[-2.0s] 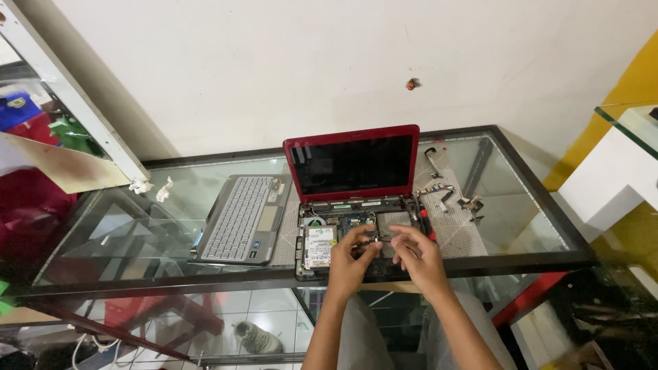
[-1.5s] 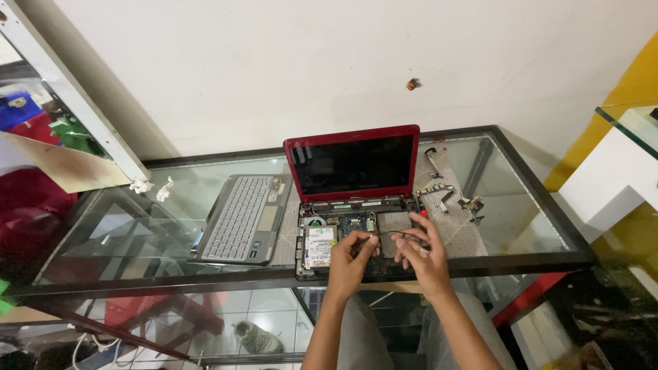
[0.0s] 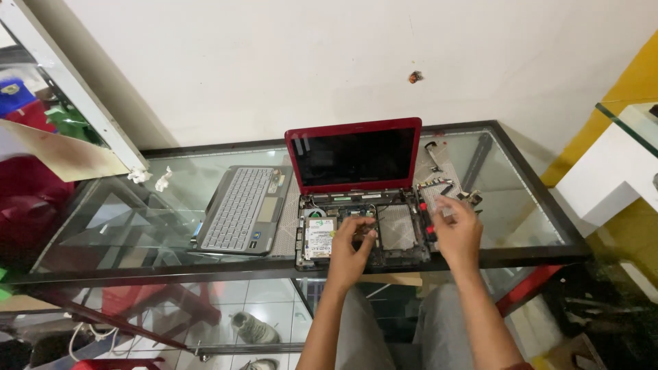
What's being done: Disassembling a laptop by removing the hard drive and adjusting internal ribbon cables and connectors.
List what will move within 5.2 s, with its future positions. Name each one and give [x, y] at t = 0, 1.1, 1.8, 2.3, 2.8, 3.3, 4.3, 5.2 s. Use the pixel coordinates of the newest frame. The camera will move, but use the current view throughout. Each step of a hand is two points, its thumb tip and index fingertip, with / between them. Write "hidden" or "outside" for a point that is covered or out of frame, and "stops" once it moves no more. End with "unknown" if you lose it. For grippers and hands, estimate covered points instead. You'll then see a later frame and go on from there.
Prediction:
small blue port circuit board with ribbon cable: [438, 183] [408, 215] [392, 224] [383, 227] [384, 225] [383, 223] [389, 223] [390, 229]
thin black connector cable: [368, 232] [383, 234] [376, 227] [384, 234] [384, 235] [385, 232] [387, 251] [387, 251]
left hand: [373, 231]/[375, 222] [375, 235]/[377, 225] [361, 227]/[366, 221] [372, 232]/[365, 219] [367, 227]/[367, 223] [365, 227]/[365, 220] [381, 234]/[357, 200] [377, 239]/[373, 204]
right hand: [440, 213]/[439, 200] [423, 215]/[416, 213] [386, 231]/[396, 216] [402, 226]/[409, 217] [396, 230]/[397, 220] [399, 227]/[396, 221] [397, 228]/[397, 220] [387, 229]/[385, 243]

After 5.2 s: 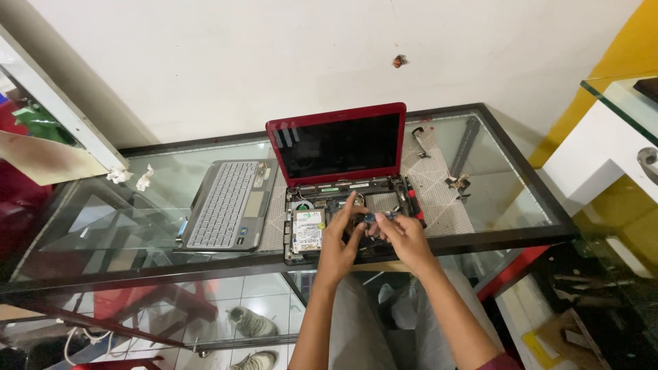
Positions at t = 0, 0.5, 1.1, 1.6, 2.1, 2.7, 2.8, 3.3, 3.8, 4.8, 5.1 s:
left hand: [363, 227]/[357, 192] [358, 221]/[346, 198] [354, 222]/[342, 196] [351, 225]/[315, 192] [358, 224]/[364, 215] [364, 221]/[350, 228] [362, 219]/[347, 224] [353, 221]/[343, 203] [354, 222]/[345, 208] [352, 219]/[348, 209] [355, 217]/[350, 207]
right hand: [373, 216]/[372, 231] [379, 218]/[376, 211] [382, 216]/[376, 210] [380, 216]/[377, 210] [385, 215]/[381, 218] [387, 212]/[381, 211] [382, 215]/[380, 212] [390, 211]/[386, 211] [392, 211]/[387, 211] [377, 218]/[379, 204] [378, 218]/[374, 216]

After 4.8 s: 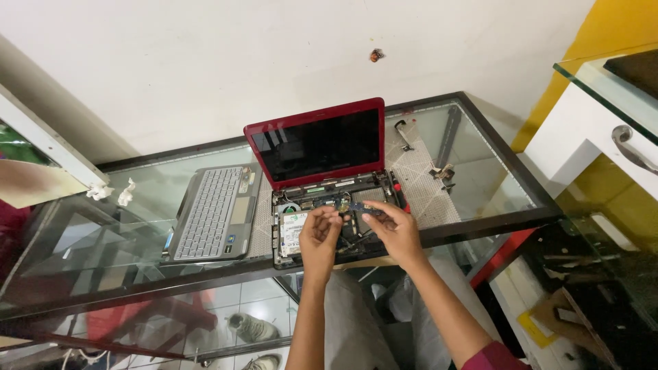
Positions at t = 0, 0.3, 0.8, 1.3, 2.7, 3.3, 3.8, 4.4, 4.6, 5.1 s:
small blue port circuit board with ribbon cable: [363, 209] [356, 212] [360, 212] [359, 215] [364, 219] [363, 221] [364, 222] [361, 224] [359, 222] [363, 212]
left hand: [338, 219]/[333, 209] [340, 217]/[335, 207] [344, 220]/[335, 205] [327, 217]/[337, 204] [341, 215]/[332, 199] [338, 217]/[339, 211] [338, 217]/[337, 205] [336, 209]/[338, 209] [330, 210]/[326, 200] [356, 225]/[350, 209]
right hand: [362, 216]/[363, 202] [364, 216]/[360, 215] [373, 210]/[368, 217] [370, 209]/[366, 214] [363, 225]/[357, 211] [362, 228]/[356, 218] [361, 227]/[357, 218] [363, 220]/[358, 215] [363, 219]/[359, 217] [370, 212]/[367, 213]

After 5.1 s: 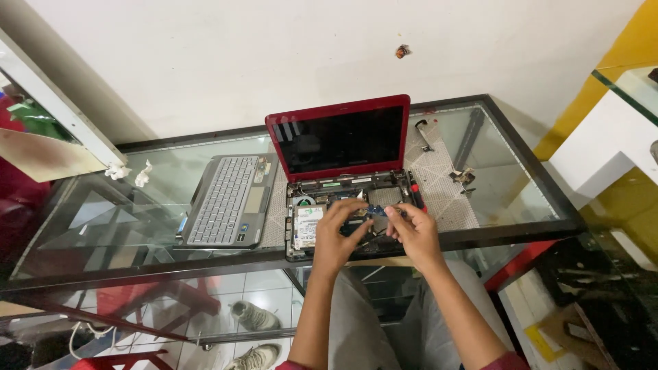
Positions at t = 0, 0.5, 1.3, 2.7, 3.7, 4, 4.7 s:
small blue port circuit board with ribbon cable: [381, 210] [376, 206] [385, 208] [382, 201] [385, 193] [381, 202] [387, 211]
left hand: [374, 223]/[369, 206] [361, 213]/[358, 202] [356, 211]/[351, 194] [359, 216]/[351, 199] [367, 221]/[361, 214] [367, 222]/[363, 218] [358, 212]/[359, 214]
right hand: [388, 210]/[384, 212] [386, 215]/[389, 198] [386, 214]/[383, 210] [398, 206]/[393, 204] [380, 211]/[393, 184] [382, 203]/[385, 205] [373, 210]/[374, 204]

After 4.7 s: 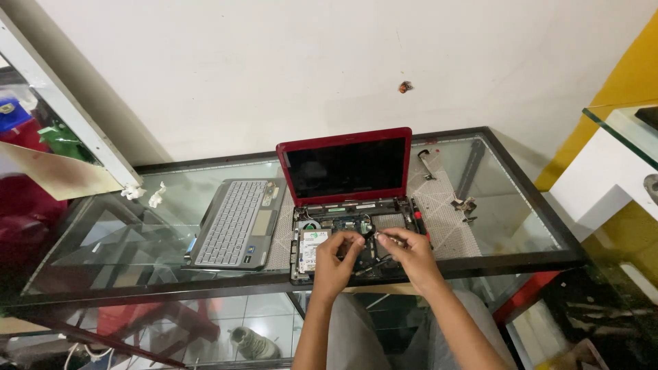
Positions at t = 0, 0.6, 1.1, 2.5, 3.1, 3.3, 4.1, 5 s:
small blue port circuit board with ribbon cable: [391, 238] [389, 237] [386, 238] [378, 245] [386, 247] [382, 246] [380, 237] [374, 235]
left hand: [363, 239]/[364, 240] [366, 243]/[366, 243] [368, 246]/[368, 243] [366, 246]/[369, 236] [365, 246]/[367, 230] [370, 250]/[369, 234] [362, 242]/[357, 231] [359, 240]/[342, 224]

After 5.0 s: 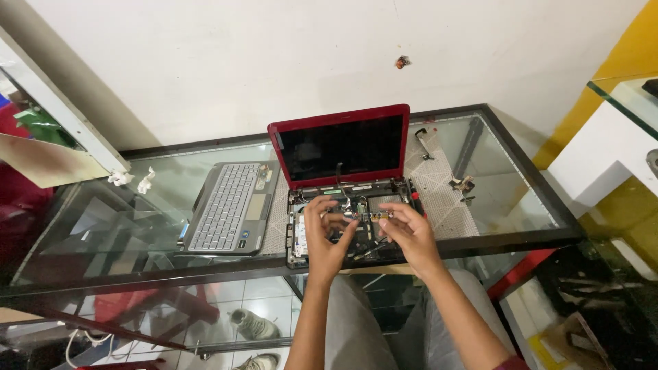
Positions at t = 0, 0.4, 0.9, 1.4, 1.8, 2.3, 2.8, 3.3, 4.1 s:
small blue port circuit board with ribbon cable: [371, 216] [370, 215] [370, 215] [370, 214] [365, 220] [360, 226] [367, 218] [368, 219] [364, 214]
left hand: [356, 221]/[338, 205] [353, 221]/[343, 208] [348, 218]/[342, 208] [352, 217]/[345, 210] [348, 217]/[347, 210] [352, 218]/[346, 211] [360, 222]/[359, 218] [361, 223]/[364, 214] [361, 224]/[352, 196]
right hand: [381, 223]/[381, 205] [384, 218]/[379, 207] [387, 218]/[382, 209] [388, 217]/[383, 209] [375, 230]/[372, 220] [369, 241]/[365, 229] [371, 232]/[369, 218] [382, 221]/[378, 209] [369, 233]/[367, 220]

